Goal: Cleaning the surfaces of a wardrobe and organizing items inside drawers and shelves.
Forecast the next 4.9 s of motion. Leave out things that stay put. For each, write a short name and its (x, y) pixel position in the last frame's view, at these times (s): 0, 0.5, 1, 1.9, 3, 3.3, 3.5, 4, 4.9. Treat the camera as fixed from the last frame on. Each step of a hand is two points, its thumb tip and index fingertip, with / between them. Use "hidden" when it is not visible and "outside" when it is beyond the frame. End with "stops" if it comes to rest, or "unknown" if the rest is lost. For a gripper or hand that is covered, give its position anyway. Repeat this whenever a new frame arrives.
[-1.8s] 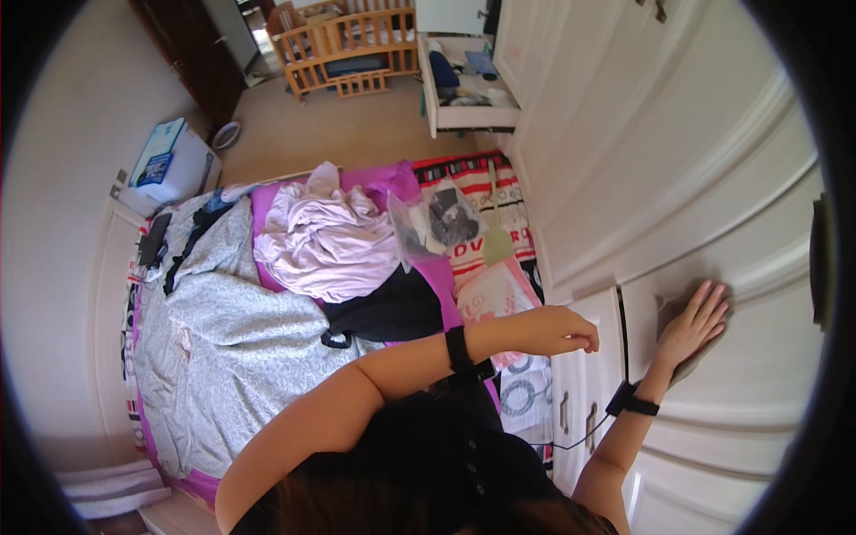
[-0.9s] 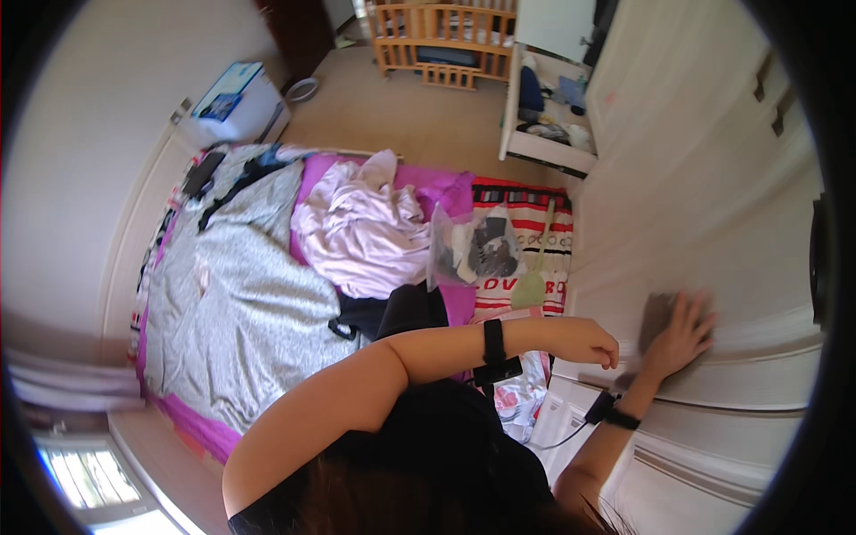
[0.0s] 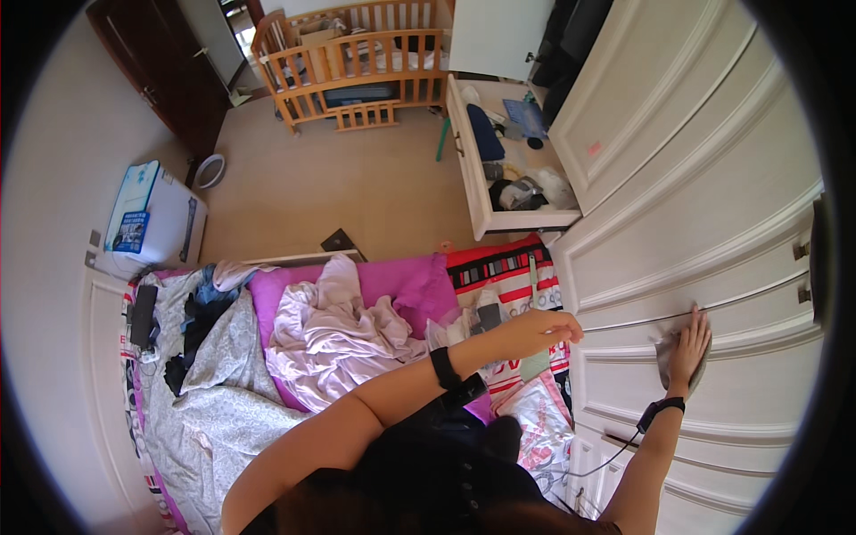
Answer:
taupe socks with tag: (671, 353) (731, 304) (701, 249) (680, 225) (655, 229) (543, 317) (551, 395) hidden hidden
blue knit hat: (484, 132) (484, 132) (484, 132) (484, 132) (551, 120) (592, 252) (614, 356) (626, 476) (584, 492)
white wardrobe drawer: (609, 481) (609, 481) (609, 481) (609, 481) (609, 481) (609, 481) (609, 481) (617, 531) (592, 529)
left hand: (568, 335)/(575, 337) (527, 321)/(537, 317) (520, 192)/(526, 195) (487, 167)/(495, 164) (523, 109)/(531, 107) (591, 216)/(617, 223) (645, 336)/(645, 339) (627, 471)/(636, 468) (587, 480)/(587, 476)
right hand: (683, 333)/(684, 330) (752, 276)/(757, 267) (724, 223)/(730, 223) (700, 214)/(703, 212) (677, 236)/(673, 240) (608, 296)/(591, 292) (598, 392)/(597, 389) (616, 474)/(628, 479) (581, 495)/(584, 498)

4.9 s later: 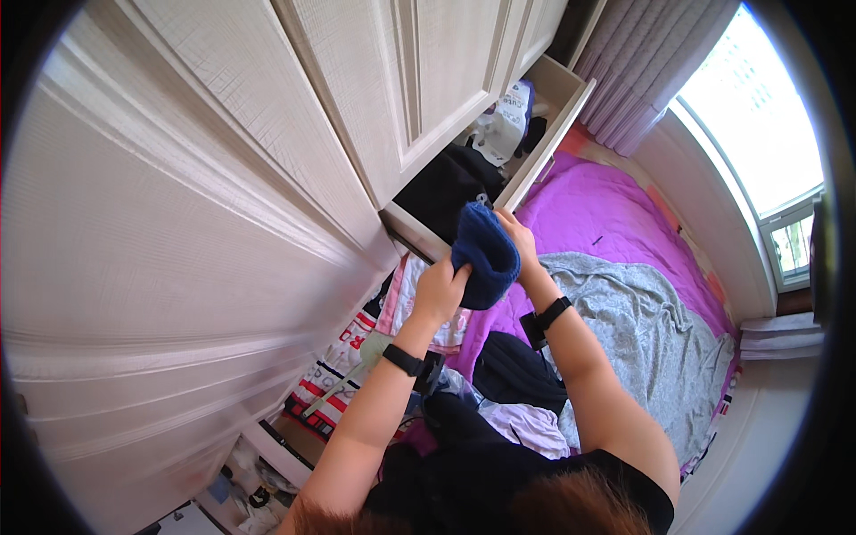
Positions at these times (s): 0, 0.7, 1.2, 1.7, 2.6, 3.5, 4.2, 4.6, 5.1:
taupe socks with tag: hidden (526, 188) (511, 189) (538, 187) (465, 228) (245, 481) (242, 522) (248, 506) (253, 501)
blue knit hat: (486, 254) (475, 175) (460, 187) (468, 176) (444, 172) (444, 172) hidden hidden hidden
white wardrobe drawer: (515, 167) (523, 174) (523, 174) (523, 174) (496, 157) (457, 183) stops
left hand: (468, 262)/(461, 252) (422, 198)/(447, 163) (445, 228)/(432, 205) (462, 218)/(423, 178) (288, 238)/(260, 209) (278, 407)/(291, 395) (249, 518)/(249, 515) (272, 504)/(273, 506) (280, 501)/(276, 503)
right hand: (485, 233)/(485, 219) (495, 138)/(519, 134) (483, 143)/(502, 131) (481, 196)/(494, 185) (493, 171)/(505, 169) (235, 411)/(224, 391) (307, 471)/(275, 455) (298, 465)/(261, 447) (303, 464)/(265, 444)

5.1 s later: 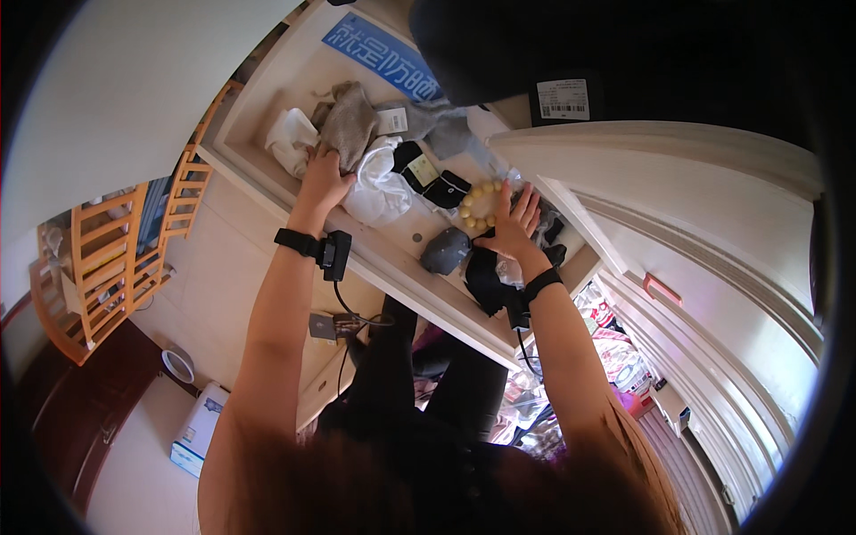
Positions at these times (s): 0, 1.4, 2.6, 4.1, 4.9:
taupe socks with tag: (348, 123) (354, 129) (367, 139) stops
clear bag of gray socks: (515, 261) (515, 261) (485, 232) hidden hidden
frosted bag of white items: (550, 197) (550, 197) (550, 197) (428, 68) (418, 37)
black socks: (484, 281) (484, 281) (484, 281) (484, 281) (454, 256)
left hand: (354, 176)/(338, 162) (346, 187)/(335, 163) (479, 235)/(474, 242) (363, 55)/(369, 20) (401, 64)/(424, 29)
right hand: (477, 245)/(509, 181) (535, 343)/(564, 324) (449, 265)/(477, 269) (410, 91)/(406, 92) (400, 249)/(431, 252)

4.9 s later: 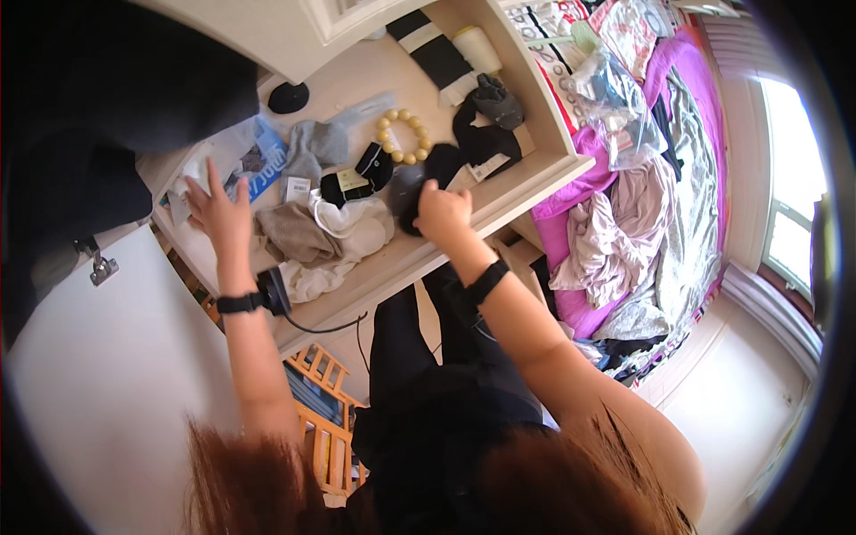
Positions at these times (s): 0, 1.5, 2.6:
black socks: (439, 174) (384, 221) (403, 222)
dark socks with white ruffled cuff: (435, 53) (368, 110) (384, 140)
left hand: (238, 183)/(206, 162) (342, 181)/(381, 173) (391, 201)/(397, 199)
right hand: (416, 222)/(432, 190) (416, 287)/(383, 260) (426, 216)/(426, 193)

